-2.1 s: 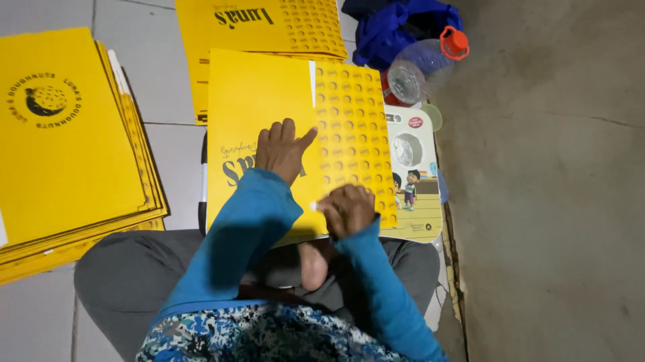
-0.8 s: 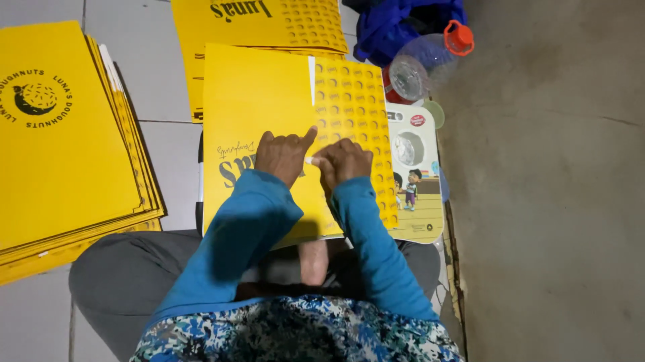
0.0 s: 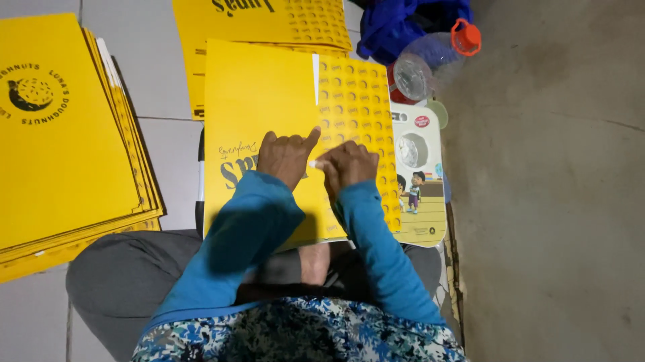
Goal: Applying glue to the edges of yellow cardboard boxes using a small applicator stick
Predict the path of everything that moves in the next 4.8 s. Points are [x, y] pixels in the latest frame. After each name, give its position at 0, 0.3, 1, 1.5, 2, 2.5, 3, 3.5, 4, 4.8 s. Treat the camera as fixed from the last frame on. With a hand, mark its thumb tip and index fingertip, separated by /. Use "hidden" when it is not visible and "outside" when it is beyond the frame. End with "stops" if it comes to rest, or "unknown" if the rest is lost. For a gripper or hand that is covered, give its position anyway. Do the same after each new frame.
small white applicator: [314, 164] [315, 171] [317, 200] [315, 177] [323, 206] [319, 191] [316, 177] [320, 135] [314, 115] [320, 177]
left hand: [301, 148]/[317, 130] [301, 150]/[317, 133] [301, 151]/[316, 133] [300, 152]/[316, 133] [300, 153]/[315, 132] [301, 150]/[316, 132] [301, 152]/[316, 133] [300, 153]/[315, 128] [317, 149]/[307, 126] [301, 149]/[314, 129]
right hand: [318, 161]/[325, 165] [320, 172]/[326, 176] [321, 195]/[326, 200] [321, 176]/[327, 180] [325, 207]/[331, 205] [326, 195]/[328, 193] [322, 176]/[328, 176] [325, 138]/[329, 138] [323, 117]/[326, 116] [325, 178]/[328, 180]

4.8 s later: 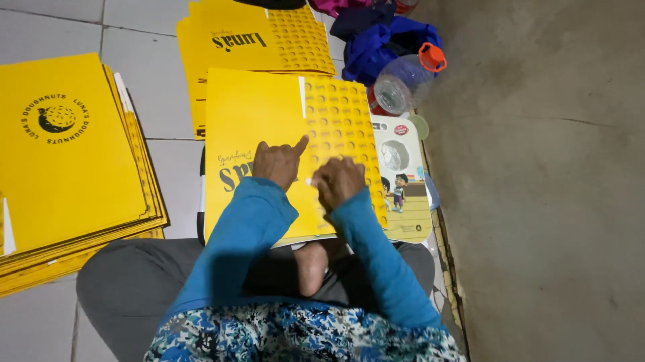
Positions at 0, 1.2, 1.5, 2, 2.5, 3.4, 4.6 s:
small white applicator: [310, 181] [310, 215] [311, 223] [307, 155] [313, 234] hidden hidden
left hand: [292, 157]/[303, 139] [290, 159]/[304, 141] [289, 161]/[304, 141] [290, 159]/[303, 140] [287, 161]/[301, 141] [235, 193]/[205, 170] [197, 216]/[181, 189]
right hand: [315, 181]/[318, 183] [316, 214]/[318, 211] [315, 221]/[320, 221] [313, 154]/[317, 153] [319, 235]/[321, 234] [392, 205]/[396, 203] [398, 229]/[399, 214]

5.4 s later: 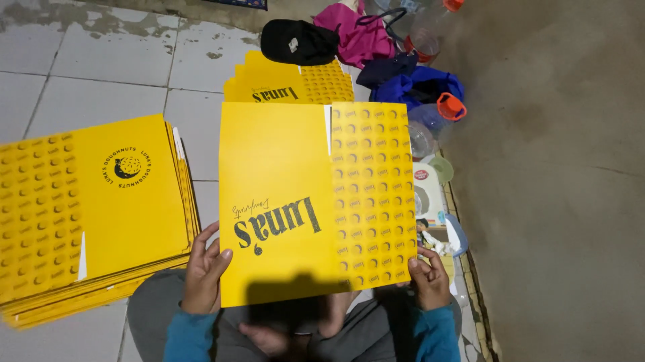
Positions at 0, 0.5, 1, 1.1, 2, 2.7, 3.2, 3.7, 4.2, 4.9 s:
yellow Luna's flat cardboard box: [317, 197] [309, 168] [307, 88] [304, 94] [290, 108] [290, 108] [293, 99] [297, 90] [315, 167] [300, 240]
left hand: [228, 252]/[219, 225] [228, 230]/[217, 202] [236, 116]/[231, 104] [238, 114]/[231, 111] [144, 289]/[171, 298] [203, 195]/[204, 183] [245, 139]/[236, 136] [238, 126]/[230, 140] [209, 204]/[200, 183] [265, 284]/[245, 255]
right hand: [411, 261]/[413, 249] [400, 219]/[404, 212] [382, 125]/[384, 120] [380, 128]/[384, 122] [284, 267]/[276, 256] [364, 155]/[364, 146] [355, 139]/[364, 140] [355, 106]/[358, 106] [386, 278]/[391, 270] [429, 278]/[438, 266]

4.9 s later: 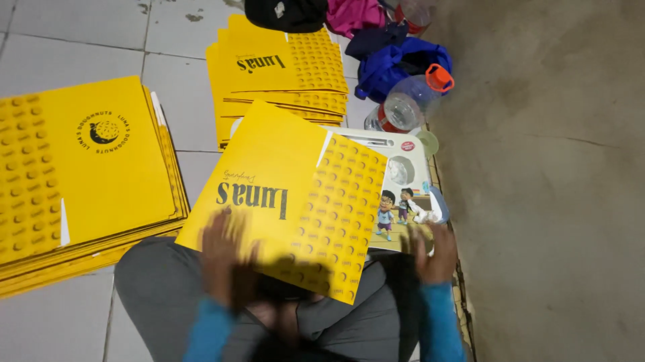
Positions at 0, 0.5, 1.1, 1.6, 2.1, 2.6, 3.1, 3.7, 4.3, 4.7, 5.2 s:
small white applicator: hidden [370, 182] [318, 164] [318, 169] [316, 169] [315, 170] [318, 174] [346, 164] [315, 167] [314, 183] [317, 169]
left hand: [256, 241]/[235, 213] [328, 218]/[316, 192] [325, 218]/[316, 192] [326, 218]/[315, 194] [326, 219]/[315, 194] [328, 220]/[316, 195] [328, 220]/[315, 196] [326, 219]/[314, 191] [318, 212]/[309, 189] [319, 211]/[309, 189] [292, 205]/[304, 194]
right hand: [412, 237]/[421, 226] [374, 188]/[373, 178] [321, 163]/[322, 163] [320, 172]/[321, 171] [319, 171]/[321, 171] [319, 174]/[322, 175] [318, 176]/[320, 175] [342, 160]/[345, 155] [317, 169]/[319, 170] [316, 184]/[318, 184] [319, 169]/[320, 170]

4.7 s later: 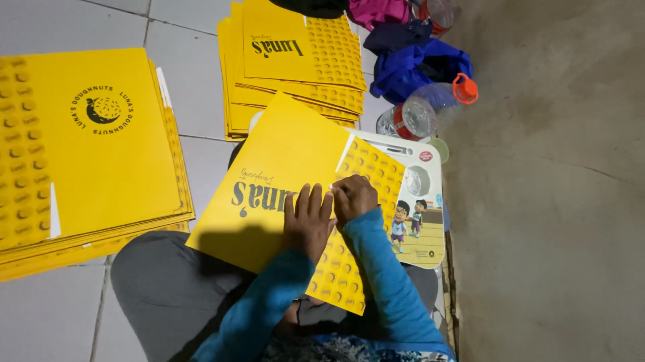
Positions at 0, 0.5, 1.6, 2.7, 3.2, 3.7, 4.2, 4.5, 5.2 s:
yellow Luna's flat cardboard box: [302, 201] [304, 200] [304, 200] [303, 201] [303, 199] [304, 199] [316, 186] [312, 182] [313, 168]
small white applicator: [332, 187] [336, 172] [333, 185] [332, 177] [344, 206] [421, 214] [412, 230] stops
left hand: [337, 218]/[330, 196] [308, 209]/[320, 198] [306, 203]/[325, 203] [307, 211]/[324, 203] [306, 214]/[324, 202] [233, 202]/[222, 180] [223, 217]/[218, 197] [221, 216]/[216, 197] [221, 202]/[215, 179]
right hand: [334, 188]/[335, 189] [338, 173]/[339, 174] [335, 184]/[338, 186] [333, 176]/[337, 178] [348, 202]/[349, 202] [428, 219]/[427, 211] [427, 232]/[432, 234] [434, 239]/[439, 234] [378, 259]/[376, 250]

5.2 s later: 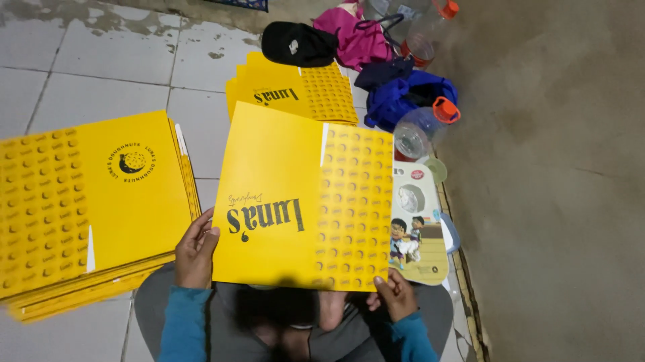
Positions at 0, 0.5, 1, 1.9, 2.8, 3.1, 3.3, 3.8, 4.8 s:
yellow Luna's flat cardboard box: [305, 197] [312, 114] [297, 102] stops
yellow Luna's flat cardboard box: [89, 199] [89, 199] [89, 199] [89, 199] [80, 200] [73, 208] [93, 219] [202, 207] [351, 232]
left hand: [217, 231]/[213, 212] [245, 141]/[232, 123] [235, 138]/[223, 138] [120, 291]/[107, 283] [153, 267]/[117, 253] [138, 265]/[136, 245] [72, 313]/[87, 287] outside/[185, 346] [290, 231]/[271, 202]
right hand: [375, 279]/[374, 271] [391, 148]/[393, 142] [381, 140]/[388, 133] [194, 291]/[191, 272] [187, 234]/[195, 233] [164, 243]/[173, 236] [179, 222]/[196, 198] [269, 176]/[281, 123] [423, 271]/[421, 264]

